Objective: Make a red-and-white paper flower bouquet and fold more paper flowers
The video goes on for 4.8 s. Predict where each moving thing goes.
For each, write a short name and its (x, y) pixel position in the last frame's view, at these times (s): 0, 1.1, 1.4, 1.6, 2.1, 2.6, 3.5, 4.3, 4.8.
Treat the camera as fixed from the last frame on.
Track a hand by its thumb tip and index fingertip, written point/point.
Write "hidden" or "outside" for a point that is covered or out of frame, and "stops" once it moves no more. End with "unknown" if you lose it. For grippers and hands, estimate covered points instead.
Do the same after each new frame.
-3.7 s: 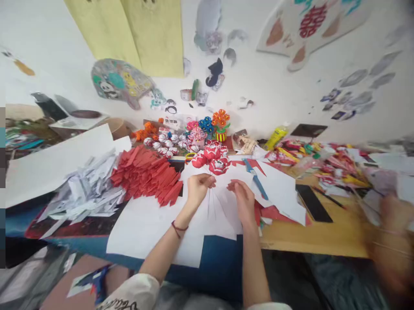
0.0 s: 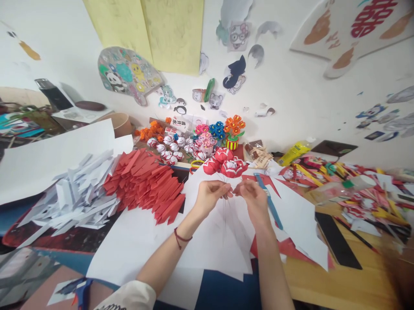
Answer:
red-and-white paper flower bouquet: (225, 166) (239, 190) (235, 181) (233, 177) (229, 173) (223, 169) (229, 178) (244, 183) (249, 188)
left hand: (233, 185)/(232, 194) (234, 200)/(233, 204) (231, 196)/(232, 202) (229, 193)/(232, 200) (227, 188)/(228, 193) (227, 188)/(229, 194) (232, 199)/(234, 210) (236, 208)/(238, 222) (243, 217)/(249, 215)

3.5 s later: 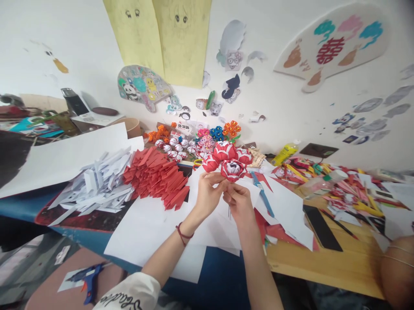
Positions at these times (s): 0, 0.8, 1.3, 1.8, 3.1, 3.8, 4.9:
red-and-white paper flower bouquet: (227, 163) (238, 165) (242, 167) (246, 170) (248, 176) (254, 185) (250, 201)
left hand: (229, 178)/(231, 187) (233, 183)/(234, 194) (237, 186)/(242, 187) (240, 190)/(238, 201) (241, 195)/(240, 190) (240, 202)/(244, 199) (239, 213)/(244, 208)
right hand: (227, 184)/(225, 192) (232, 188)/(233, 199) (233, 190)/(232, 203) (239, 189)/(239, 206) (240, 190)/(243, 204) (243, 198)/(245, 202) unknown

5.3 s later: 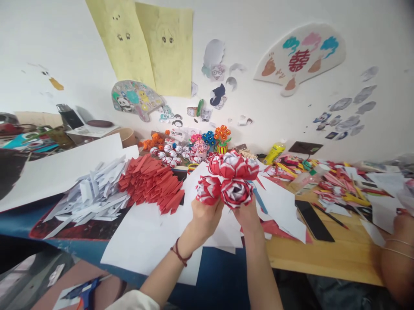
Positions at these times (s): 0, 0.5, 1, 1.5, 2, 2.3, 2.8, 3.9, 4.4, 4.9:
red-and-white paper flower bouquet: (228, 180) (222, 168) (226, 171) (227, 169) (231, 168) (228, 172) (229, 176) (226, 176) (226, 180) (224, 184)
left hand: (220, 193)/(223, 195) (227, 189)/(229, 190) (227, 190)/(228, 186) (229, 191)/(231, 189) (231, 191)/(232, 196) (231, 192)/(229, 203) (234, 192)/(225, 200) (227, 207)/(233, 200) (229, 212)/(234, 205) (228, 211)/(235, 204)
right hand: (230, 193)/(228, 200) (233, 187)/(231, 196) (234, 189)/(230, 193) (232, 192)/(230, 189) (236, 192)/(230, 194) (237, 192)/(232, 194) (240, 193)/(233, 197) (237, 197)/(234, 206) (238, 199)/(240, 214) (239, 198)/(233, 204)

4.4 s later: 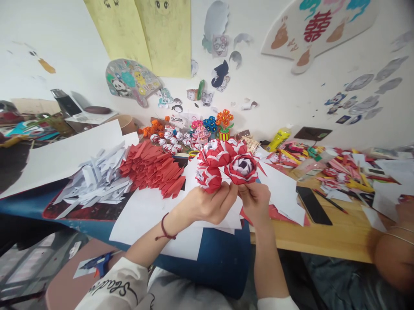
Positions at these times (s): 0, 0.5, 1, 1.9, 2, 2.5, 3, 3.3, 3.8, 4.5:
red-and-white paper flower bouquet: (226, 164) (224, 168) (230, 166) (230, 162) (230, 160) (232, 156) (223, 155) (224, 154) (227, 154) (234, 152)
left hand: (228, 195)/(233, 188) (227, 194)/(234, 187) (230, 187)/(227, 192) (226, 181)/(226, 191) (228, 181)/(228, 189) (223, 174)/(224, 182) (220, 174)/(223, 172) (220, 173)/(224, 168) (223, 174)/(227, 171) (226, 173)/(232, 173)
right hand: (238, 182)/(239, 197) (239, 181)/(232, 188) (238, 182)/(234, 186) (235, 180)/(233, 183) (236, 179)/(232, 182) (229, 172)/(228, 178) (217, 177)/(227, 168) (222, 174)/(225, 169) (233, 170)/(231, 172) (237, 168)/(236, 173)

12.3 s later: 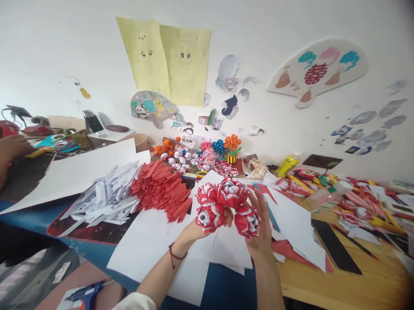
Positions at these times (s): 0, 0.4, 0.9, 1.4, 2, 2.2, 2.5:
red-and-white paper flower bouquet: (228, 205) (232, 189) (238, 177) (245, 178) (239, 178) (237, 178) (242, 180)
left hand: (228, 215)/(234, 221) (234, 193)/(241, 191) (234, 187)/(247, 186) (240, 200)/(238, 198) (241, 204)/(241, 205) (239, 204)/(240, 205) (234, 205)/(235, 206)
right hand: (247, 236)/(255, 192) (229, 212)/(227, 203) (239, 205)/(235, 215) (242, 206)/(236, 216) (240, 210)/(235, 220) (240, 210)/(236, 223) (241, 209)/(236, 217)

